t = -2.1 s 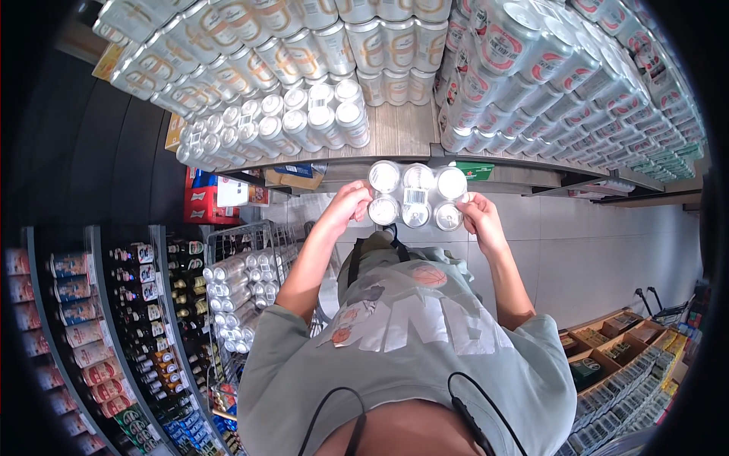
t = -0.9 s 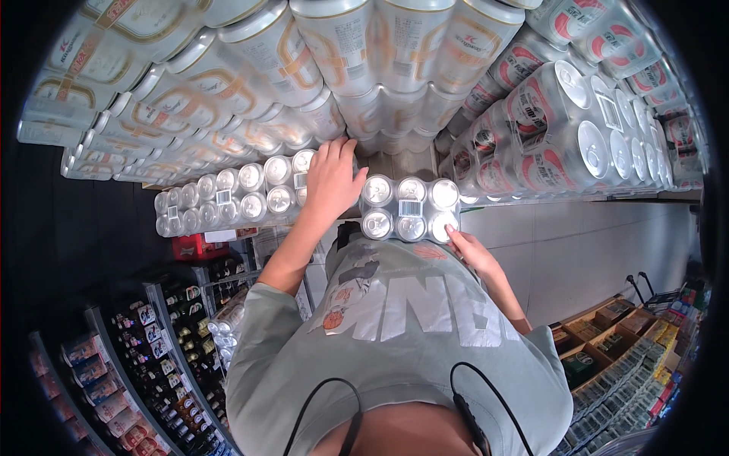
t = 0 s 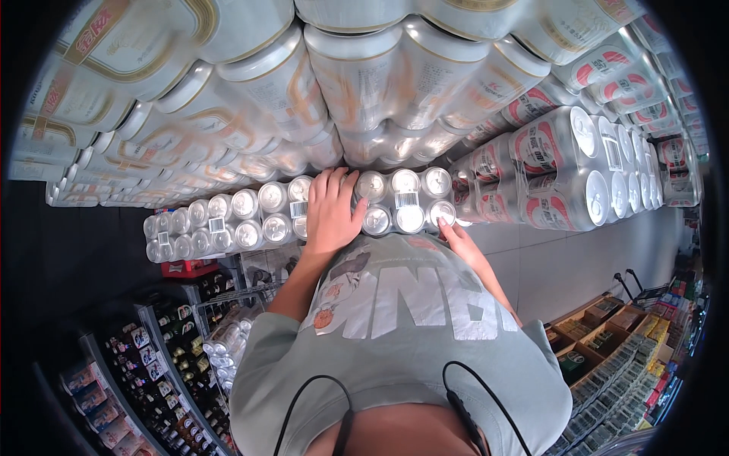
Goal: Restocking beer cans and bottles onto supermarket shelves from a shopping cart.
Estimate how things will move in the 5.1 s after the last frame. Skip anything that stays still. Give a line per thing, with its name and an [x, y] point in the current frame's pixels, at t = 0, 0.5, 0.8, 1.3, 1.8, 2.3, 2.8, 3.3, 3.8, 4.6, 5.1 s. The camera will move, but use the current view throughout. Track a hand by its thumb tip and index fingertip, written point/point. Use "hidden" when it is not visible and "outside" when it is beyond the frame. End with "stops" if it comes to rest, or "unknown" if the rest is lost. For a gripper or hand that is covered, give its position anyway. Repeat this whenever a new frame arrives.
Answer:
left hand: [365, 202]/[354, 174] [373, 207]/[356, 172] [372, 204]/[356, 171] [378, 202]/[358, 169] [381, 205]/[360, 172] [380, 207]/[359, 173] [378, 204]/[360, 172] [377, 202]/[359, 171] [253, 196]/[246, 183] [283, 191]/[266, 179] [289, 192]/[271, 175]
right hand: [440, 217]/[435, 226] [440, 215]/[437, 228] [438, 214]/[439, 235] [423, 217]/[425, 202] [399, 195]/[408, 161] [394, 198]/[407, 165] [391, 191]/[402, 164] stops

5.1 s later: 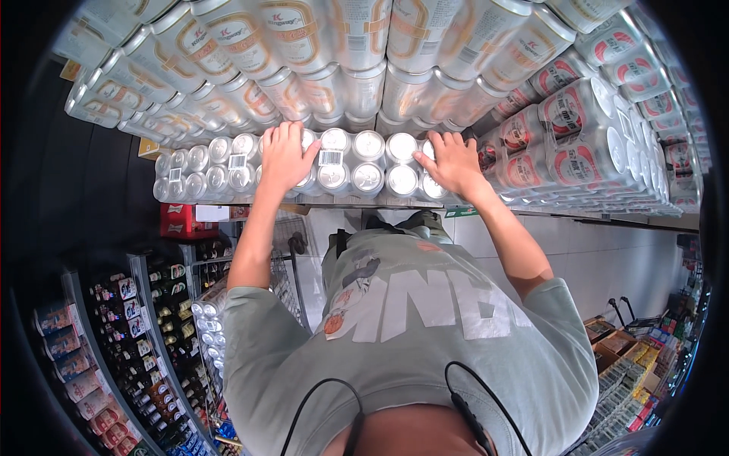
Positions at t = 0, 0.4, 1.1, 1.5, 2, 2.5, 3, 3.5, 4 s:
left hand: [316, 143]/[300, 125] [318, 145]/[300, 128] [238, 139]/[234, 133] [232, 146]/[227, 139] [228, 149]/[222, 137] [233, 147]/[224, 140] [226, 148]/[213, 137] [348, 293]/[335, 287] [398, 358]/[398, 357]
right hand: [416, 156]/[432, 135] [417, 157]/[431, 135] [421, 159]/[434, 138] [422, 158]/[433, 137] [420, 157]/[431, 136] [417, 159]/[430, 137] [415, 153]/[427, 134] [412, 145]/[422, 121] [407, 128]/[419, 104]

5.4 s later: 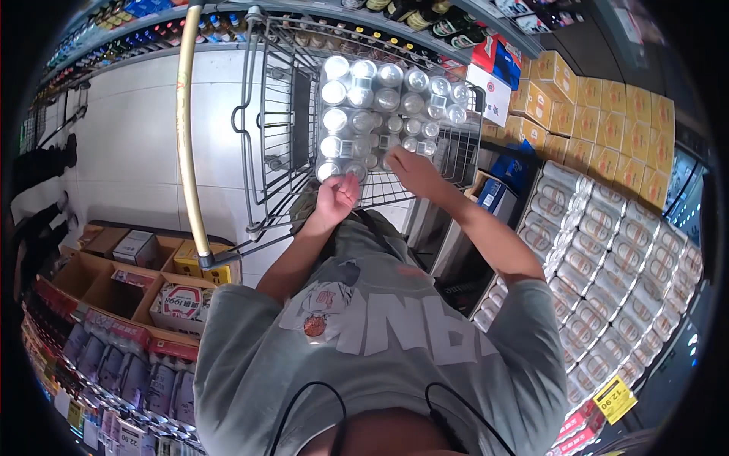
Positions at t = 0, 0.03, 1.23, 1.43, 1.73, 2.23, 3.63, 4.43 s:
six-pack of silver beer cans: [346, 145] [345, 146] [444, 241] [468, 305] [461, 356] [513, 378] [500, 343] [502, 344]
left hand: [339, 178]/[348, 174] [339, 179]/[348, 175] [379, 236]/[380, 230] [434, 268]/[439, 266] [454, 318]/[451, 320] [533, 338]/[527, 338] [500, 314]/[514, 314] [498, 314]/[510, 315]
right hand: [399, 163]/[398, 160] [379, 151]/[379, 147] [448, 233]/[446, 230] [450, 299]/[452, 296] [440, 356]/[440, 353] [488, 389]/[488, 388] [460, 330]/[461, 335] [468, 336]/[469, 339]

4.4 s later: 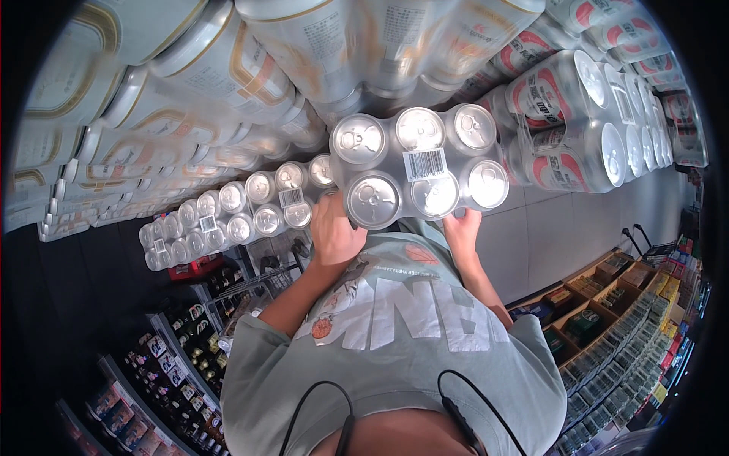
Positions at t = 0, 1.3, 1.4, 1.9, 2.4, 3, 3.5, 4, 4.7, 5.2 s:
six-pack of silver beer cans: [423, 164] [445, 126] stops
six-pack of silver beer cans: [240, 340] [240, 340] [240, 340] [240, 340] [245, 339] [248, 337] [246, 341] [267, 304] [270, 173] [298, 168]
left hand: [363, 213]/[352, 191] [394, 313]/[383, 309] [390, 314]/[378, 309] [332, 343]/[323, 336] [314, 361]/[313, 358] [310, 371]/[311, 367] [291, 355]/[250, 358] [286, 347]/[229, 329] [267, 231]/[219, 197] [287, 235]/[236, 201]
right hand: [439, 205]/[448, 192] [408, 269]/[411, 277] [392, 264]/[396, 271] [300, 335]/[274, 336] [251, 327]/[234, 347] [249, 328]/[235, 345] [259, 346]/[219, 361] [324, 335]/[227, 307] [319, 208]/[228, 153] [334, 205]/[241, 154]

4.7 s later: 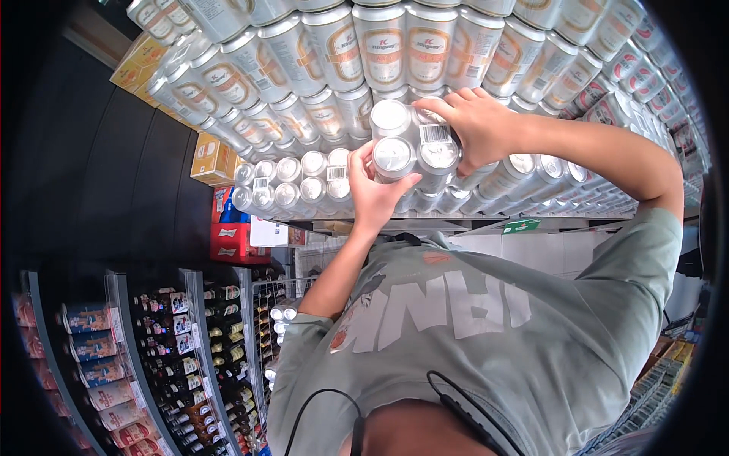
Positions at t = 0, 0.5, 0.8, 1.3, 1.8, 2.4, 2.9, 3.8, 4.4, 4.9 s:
six-pack of silver beer cans: [428, 139] [442, 143] [444, 148] [442, 147] [440, 139] [427, 139] [422, 121] [424, 149] stops
left hand: [419, 178]/[379, 142] [416, 201]/[386, 154] [403, 204]/[385, 165] [400, 199]/[387, 169] [399, 201]/[380, 168] [370, 370]/[342, 372] [364, 390]/[362, 393] [356, 390]/[353, 393] [366, 395]/[361, 394] [372, 405]/[368, 402]
right hand: [468, 169]/[418, 103] [478, 171]/[429, 108] [477, 171]/[428, 108] [478, 176]/[430, 111] [472, 173]/[430, 105] [456, 147]/[419, 88] [454, 125]/[418, 76] [427, 332]/[409, 324] [321, 379]/[288, 386] [285, 377]/[277, 384]

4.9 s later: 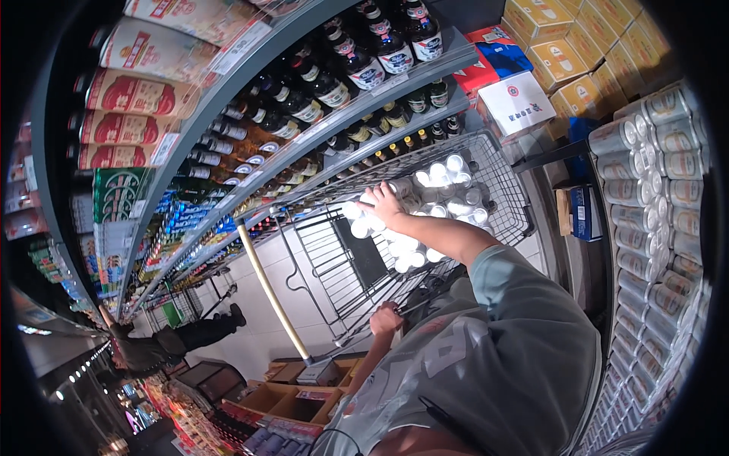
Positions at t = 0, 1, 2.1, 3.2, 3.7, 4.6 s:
six-pack of silver beer cans: [374, 211] [390, 215] [553, 329] [684, 232] [682, 233] [675, 232]
left hand: [398, 317]/[396, 309] [400, 300]/[398, 296] [524, 311]/[530, 311] [644, 241]/[656, 194] [636, 232]/[656, 192] [634, 229]/[651, 191]
right hand: [376, 209]/[357, 203] [409, 234]/[375, 211] [547, 371]/[570, 332] [681, 286]/[703, 222] [679, 279]/[699, 218] [674, 274]/[695, 224]

